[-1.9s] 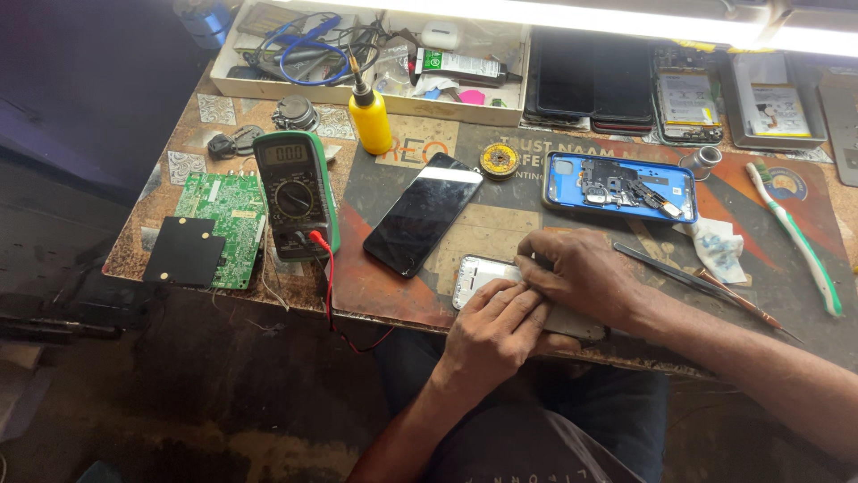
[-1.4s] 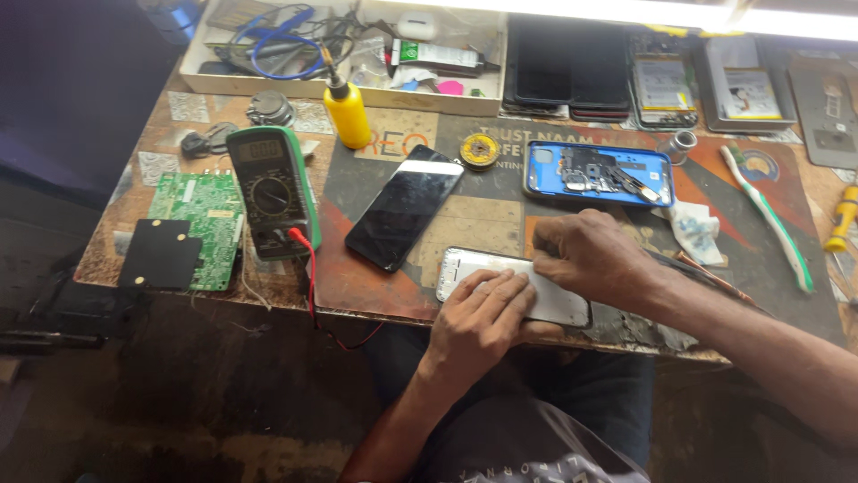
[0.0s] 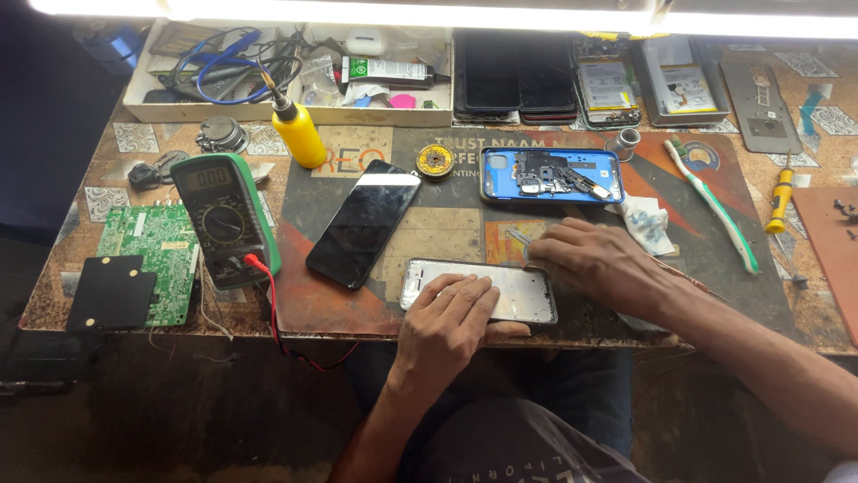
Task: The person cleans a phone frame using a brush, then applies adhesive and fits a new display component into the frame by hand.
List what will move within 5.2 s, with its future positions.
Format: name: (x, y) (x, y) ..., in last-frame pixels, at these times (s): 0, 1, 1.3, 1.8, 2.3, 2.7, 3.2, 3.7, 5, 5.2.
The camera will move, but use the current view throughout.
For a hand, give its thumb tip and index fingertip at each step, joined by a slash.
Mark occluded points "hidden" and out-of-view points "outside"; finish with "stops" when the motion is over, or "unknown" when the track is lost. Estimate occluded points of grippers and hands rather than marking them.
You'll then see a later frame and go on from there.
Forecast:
right hand: (543, 271)/(532, 251) (541, 272)/(526, 255) (512, 257)/(499, 245) (508, 261)/(509, 252) (510, 261)/(510, 252) (494, 261)/(492, 256) (505, 261)/(506, 261) (494, 261)/(496, 262) stops

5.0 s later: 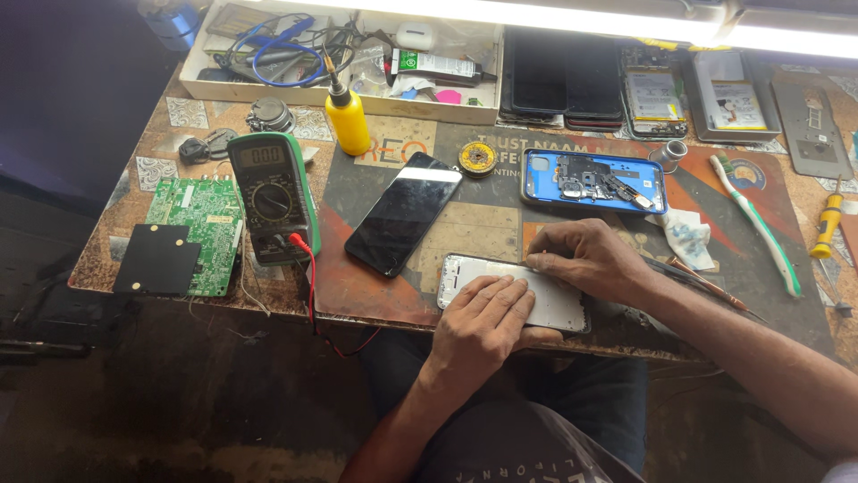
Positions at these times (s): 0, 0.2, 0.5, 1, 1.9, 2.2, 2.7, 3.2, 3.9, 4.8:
right hand: (532, 263)/(533, 264) (530, 264)/(530, 264) (531, 263)/(532, 264) (527, 265)/(527, 263) (520, 268)/(520, 259) (508, 262)/(509, 254) (526, 264)/(519, 252) (527, 263)/(520, 252) (528, 264)/(530, 256) (516, 261)/(523, 255)

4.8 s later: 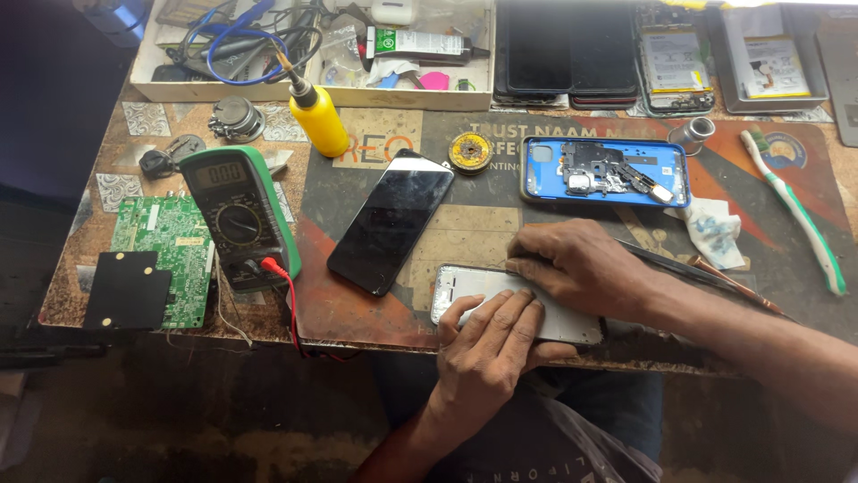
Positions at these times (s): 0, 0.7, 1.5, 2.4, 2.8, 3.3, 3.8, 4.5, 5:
right hand: (512, 271)/(520, 262) (510, 269)/(514, 261) (491, 266)/(491, 255) (539, 272)/(541, 264) (552, 275)/(551, 266) (566, 279)/(564, 264) (538, 272)/(540, 264) (495, 269)/(486, 254) (545, 274)/(534, 260)

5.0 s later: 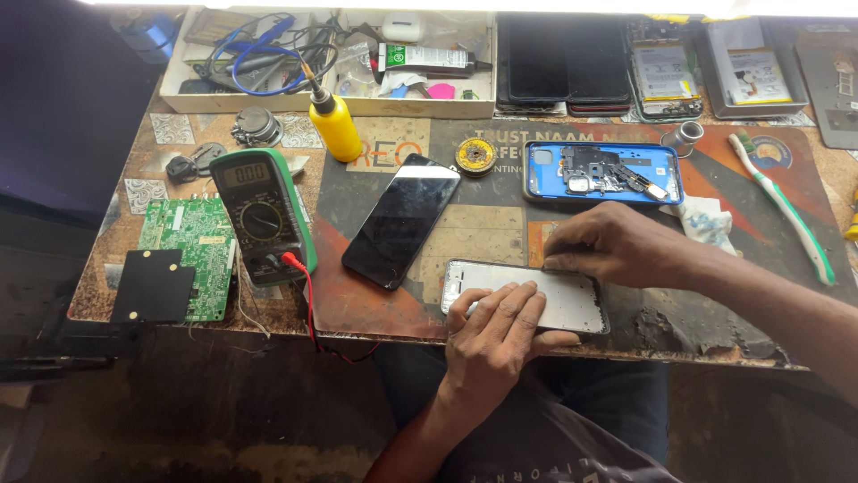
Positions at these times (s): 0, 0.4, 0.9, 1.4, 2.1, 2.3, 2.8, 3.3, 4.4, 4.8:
right hand: (555, 269)/(544, 257) (525, 268)/(520, 255) (538, 267)/(538, 255) (540, 271)/(540, 257) (573, 272)/(566, 260) (566, 272)/(566, 263) (585, 271)/(579, 262) (470, 258)/(467, 243) (469, 258)/(466, 247) (465, 258)/(460, 243)

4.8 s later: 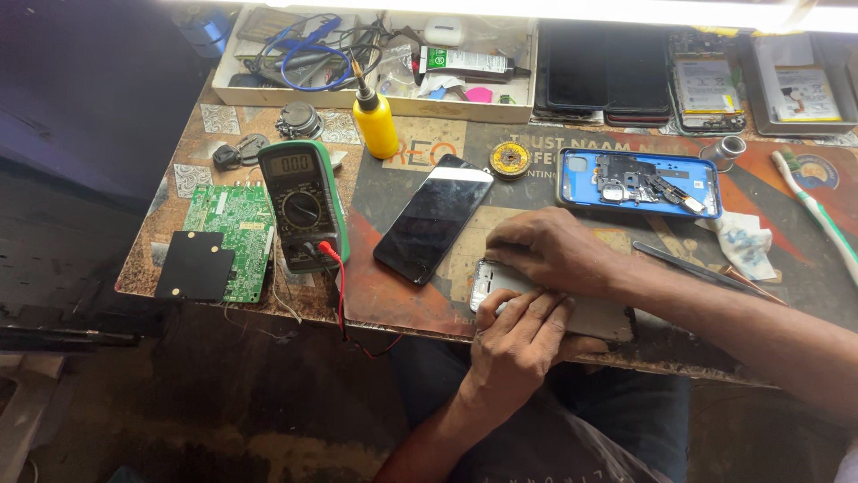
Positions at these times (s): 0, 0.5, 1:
right hand: (497, 258)/(492, 244) (502, 260)/(499, 248) (514, 262)/(512, 254)

